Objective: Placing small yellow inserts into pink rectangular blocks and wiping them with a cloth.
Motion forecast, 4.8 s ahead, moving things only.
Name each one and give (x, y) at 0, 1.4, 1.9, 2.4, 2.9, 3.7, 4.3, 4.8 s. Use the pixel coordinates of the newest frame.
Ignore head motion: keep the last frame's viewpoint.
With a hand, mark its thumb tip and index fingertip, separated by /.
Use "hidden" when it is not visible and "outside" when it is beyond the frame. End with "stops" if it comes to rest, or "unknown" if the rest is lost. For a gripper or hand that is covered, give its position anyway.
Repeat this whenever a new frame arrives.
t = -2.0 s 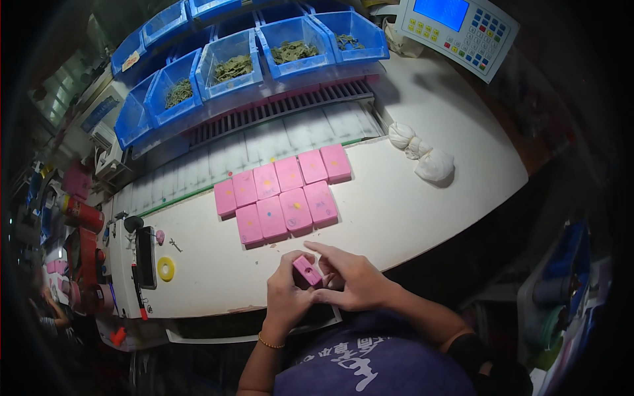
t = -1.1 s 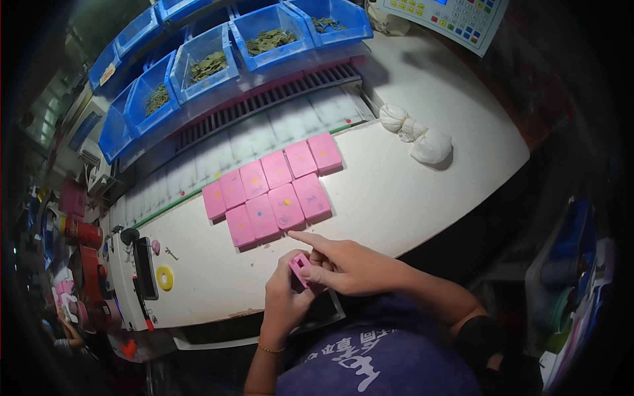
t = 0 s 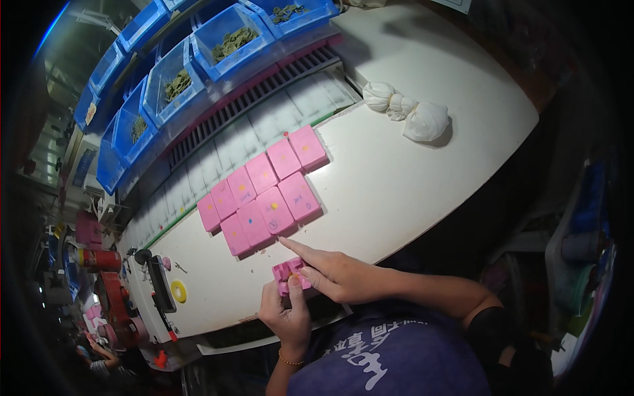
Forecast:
pink rubber mold block: (290, 276) (291, 271) (289, 270) (288, 270) (288, 270) (302, 265) stops
left hand: (290, 278)/(290, 280) (280, 275)/(290, 284) (275, 274)/(286, 287) (277, 273)/(287, 287) (276, 274)/(289, 284) (294, 272)/(296, 287) stops
right hand: (305, 274)/(286, 234) (305, 282)/(300, 267) (304, 282)/(294, 270) (301, 283)/(294, 269) (304, 282)/(293, 265) (322, 274)/(314, 264) (326, 272)/(314, 260) (327, 271)/(315, 260)

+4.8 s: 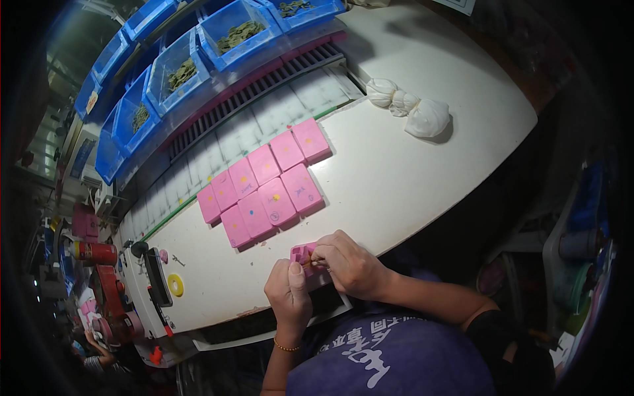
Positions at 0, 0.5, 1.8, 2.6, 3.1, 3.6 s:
right hand: (328, 265)/(317, 253) (327, 265)/(316, 253) (330, 263)/(320, 251) (314, 263)/(314, 251) stops

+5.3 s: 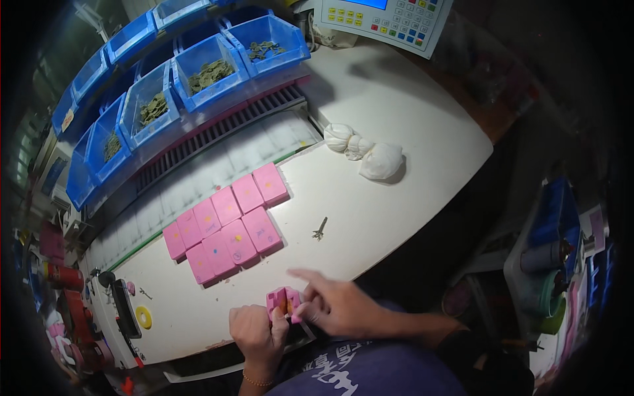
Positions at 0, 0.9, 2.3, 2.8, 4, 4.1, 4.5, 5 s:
pink rubber mold block: (284, 304) (260, 297) (251, 279) (283, 284) (155, 224) (156, 199) (105, 245) (105, 245)
white knotted cloth pouch: (369, 155) (356, 144) (359, 188) (374, 178) stops
small olive wax casting: (320, 230) (320, 230) (320, 230) (320, 230) (345, 221) (348, 219) (329, 235) (280, 265)
left hand: (278, 310)/(268, 323) (213, 280)/(240, 275) (205, 273)/(248, 270) (278, 303)/(266, 281) (150, 229)/(139, 223) (149, 204)/(141, 201) (186, 251)/(183, 250) (277, 281)/(286, 270)
right hand: (297, 302)/(296, 266) (371, 157)/(365, 133) (340, 245)/(324, 216) (290, 300)/(279, 284) (347, 223)/(346, 222) (348, 221)/(347, 219) (324, 240)/(320, 236) (290, 263)/(274, 259)

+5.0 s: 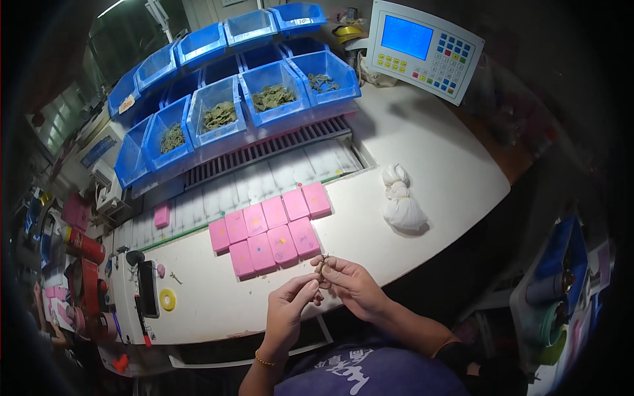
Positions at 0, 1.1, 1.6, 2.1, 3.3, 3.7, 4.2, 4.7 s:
pink rubber mold block: (304, 238) (304, 238) (304, 238) (304, 238) (304, 238) (304, 238) (304, 238) (317, 250)
small olive wax casting: (322, 266) (326, 274) (311, 273) (262, 292) hidden (130, 146) hidden hidden
left hand: (312, 283)/(320, 276) (302, 311)/(298, 308) (282, 339)/(285, 333) (282, 296)/(287, 295) (143, 153)/(144, 154) (151, 225)/(159, 236) (304, 344)/(295, 332) (306, 343)/(307, 338)
right hand: (326, 269)/(312, 265) (323, 281)/(316, 284) (315, 278)/(303, 280) (289, 289)/(282, 286) (274, 307)/(272, 301) (277, 301)/(275, 298) (341, 250)/(339, 247) (316, 268)/(308, 224)

